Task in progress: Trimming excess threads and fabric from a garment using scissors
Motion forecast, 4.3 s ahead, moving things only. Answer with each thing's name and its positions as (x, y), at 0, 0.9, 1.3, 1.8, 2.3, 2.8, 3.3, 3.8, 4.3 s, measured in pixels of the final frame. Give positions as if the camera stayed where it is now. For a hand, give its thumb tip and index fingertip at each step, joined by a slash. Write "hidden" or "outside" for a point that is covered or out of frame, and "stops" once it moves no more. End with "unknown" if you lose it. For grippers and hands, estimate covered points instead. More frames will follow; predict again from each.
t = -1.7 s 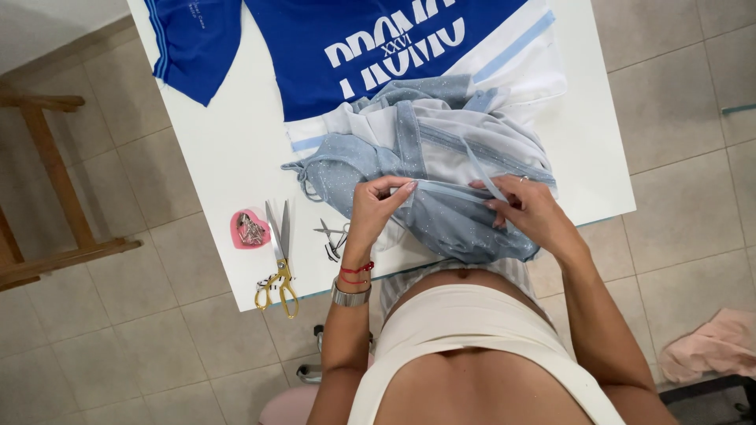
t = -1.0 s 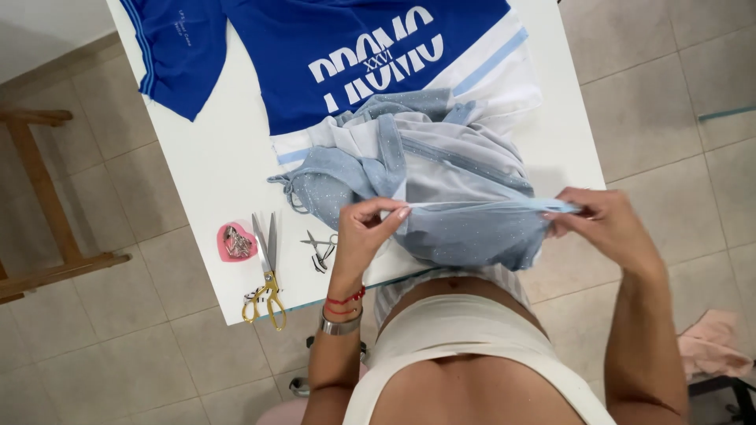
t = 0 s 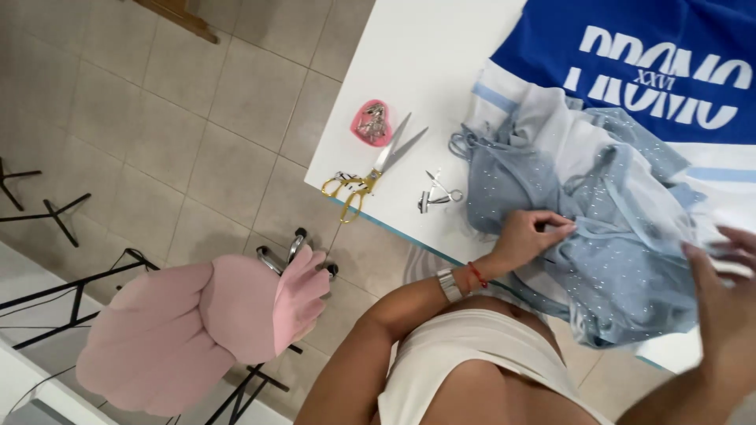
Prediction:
light blue sparkly garment: (585, 207) (610, 221) (584, 210) (614, 213) (601, 211) (598, 212) (591, 202) stops
pink heart-shaped pin dish: (371, 123) (495, 78) (652, 85) stops
light blue ribbon strap: (596, 225) (479, 169) (510, 140) (539, 150) (708, 303) (658, 258) (644, 250) (646, 253) (649, 254)
left hand: (575, 230)/(574, 227) (573, 239)/(570, 232) (566, 229)/(562, 229) (558, 231)/(542, 232) (569, 226)/(569, 226) (572, 226)/(570, 226) stops
right hand: (688, 244)/(719, 230) (483, 109)/(508, 43) (623, 109)/(700, 48) (565, 182)/(577, 155) (728, 305)/outside (685, 127)/(695, 125) (657, 99)/(676, 74) (656, 101)/(681, 83) (678, 92)/(686, 83)

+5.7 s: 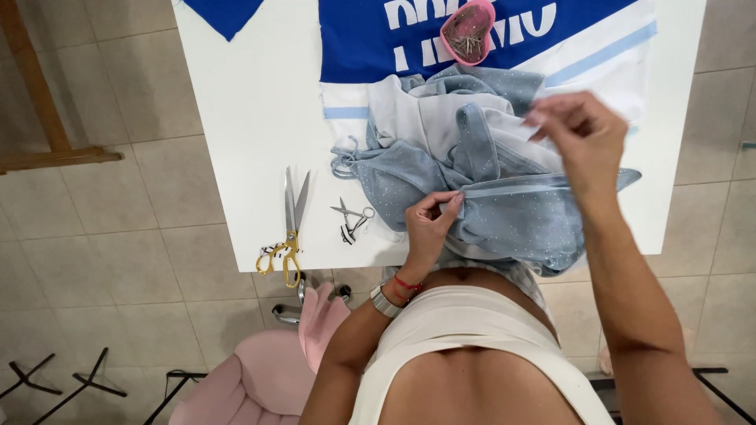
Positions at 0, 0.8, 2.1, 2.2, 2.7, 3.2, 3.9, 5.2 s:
light blue ribbon strap: (549, 185) (579, 190) stops
right hand: (535, 109)/(540, 109) (482, 201)/(486, 199) (478, 203)/(482, 204) (477, 203)/(482, 204) (471, 202)/(476, 202) (480, 203)/(482, 202) (487, 204)/(488, 200) (488, 201)/(488, 203)

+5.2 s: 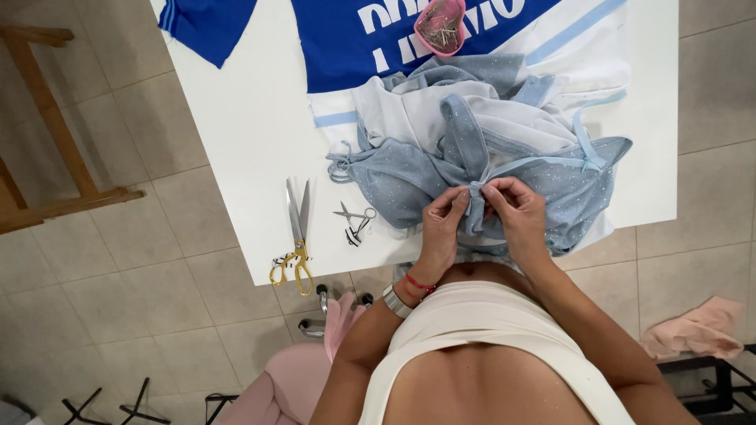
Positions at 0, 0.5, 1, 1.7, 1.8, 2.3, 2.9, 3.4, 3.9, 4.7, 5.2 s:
light blue ribbon strap: (571, 162) (572, 161) (577, 154) (577, 152) (577, 152) (584, 158) (576, 164) (582, 159) (574, 165) (504, 168) (568, 156)
left hand: (468, 189)/(471, 182) (466, 191)/(469, 183) (452, 189)/(456, 182) (458, 182)/(461, 182) (461, 182)/(460, 183) (458, 182)/(454, 191) (458, 191)/(452, 195) (450, 186)/(448, 193) (449, 186)/(444, 194) (445, 185)/(439, 194) (457, 187)/(454, 191)
right hand: (483, 186)/(484, 189) (480, 189)/(483, 190) (471, 175)/(472, 180) (473, 180)/(481, 180) (472, 180)/(480, 180) (483, 186)/(488, 173) (493, 197)/(494, 187) (492, 183)/(483, 164) (488, 195)/(485, 181) (522, 167)/(523, 159) (465, 190)/(472, 184)

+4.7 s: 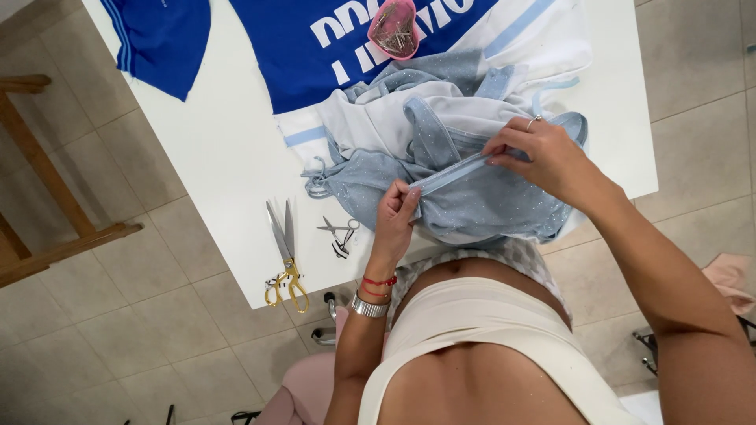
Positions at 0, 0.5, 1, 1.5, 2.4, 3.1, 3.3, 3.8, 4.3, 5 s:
light blue ribbon strap: (472, 165) (532, 146) (533, 145) (523, 144) (529, 153) (523, 145) stops
right hand: (489, 162)/(488, 155) (436, 192)/(441, 186) (435, 189)/(440, 187) (469, 204)/(472, 204) (425, 203)/(425, 195) (424, 187)/(426, 181) stops

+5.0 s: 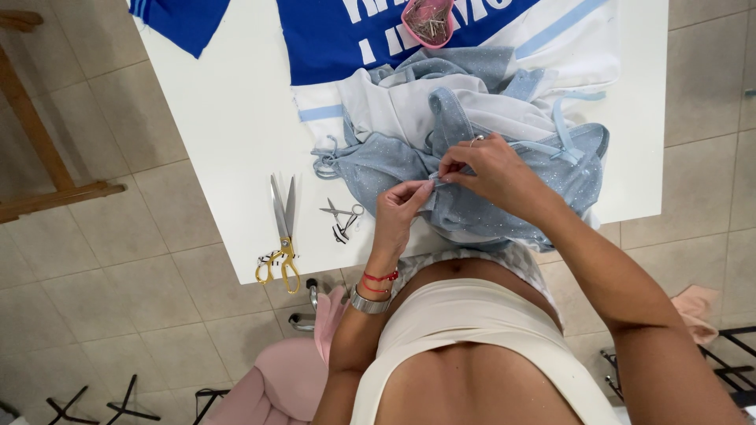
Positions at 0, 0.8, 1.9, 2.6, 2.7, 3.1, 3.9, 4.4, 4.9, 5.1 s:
left hand: (435, 183)/(435, 181) (431, 184)/(430, 183) (431, 188)/(431, 186) (439, 193)/(436, 189) (439, 193)/(437, 189) (438, 188)/(437, 184) (441, 188)/(445, 189) stops
right hand: (444, 182)/(445, 178) (473, 242)/(472, 245) (458, 180)/(458, 185) (454, 186)/(454, 191) (453, 186)/(454, 189) (453, 181)/(455, 184) (461, 189)/(462, 191) stops

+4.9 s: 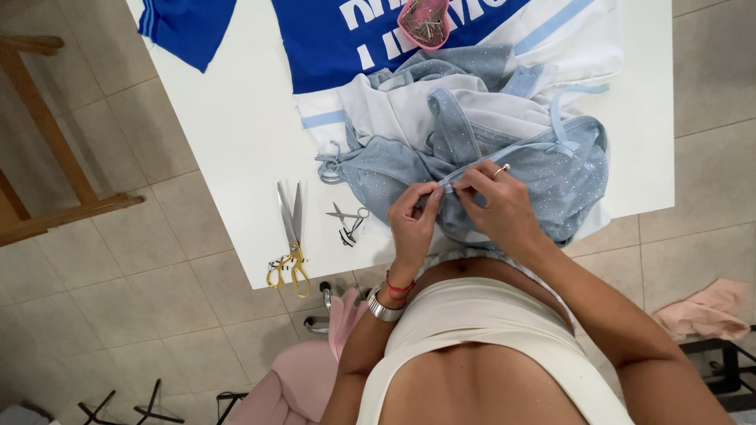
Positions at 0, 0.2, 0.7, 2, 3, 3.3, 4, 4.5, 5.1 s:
right hand: (460, 188)/(458, 188) (462, 186)/(460, 188) (462, 186)/(461, 191) (464, 182)/(460, 189) (472, 173)/(471, 180) (463, 185)/(461, 190) (461, 188)/(463, 199) (461, 190)/(459, 192) (457, 186)/(455, 188)

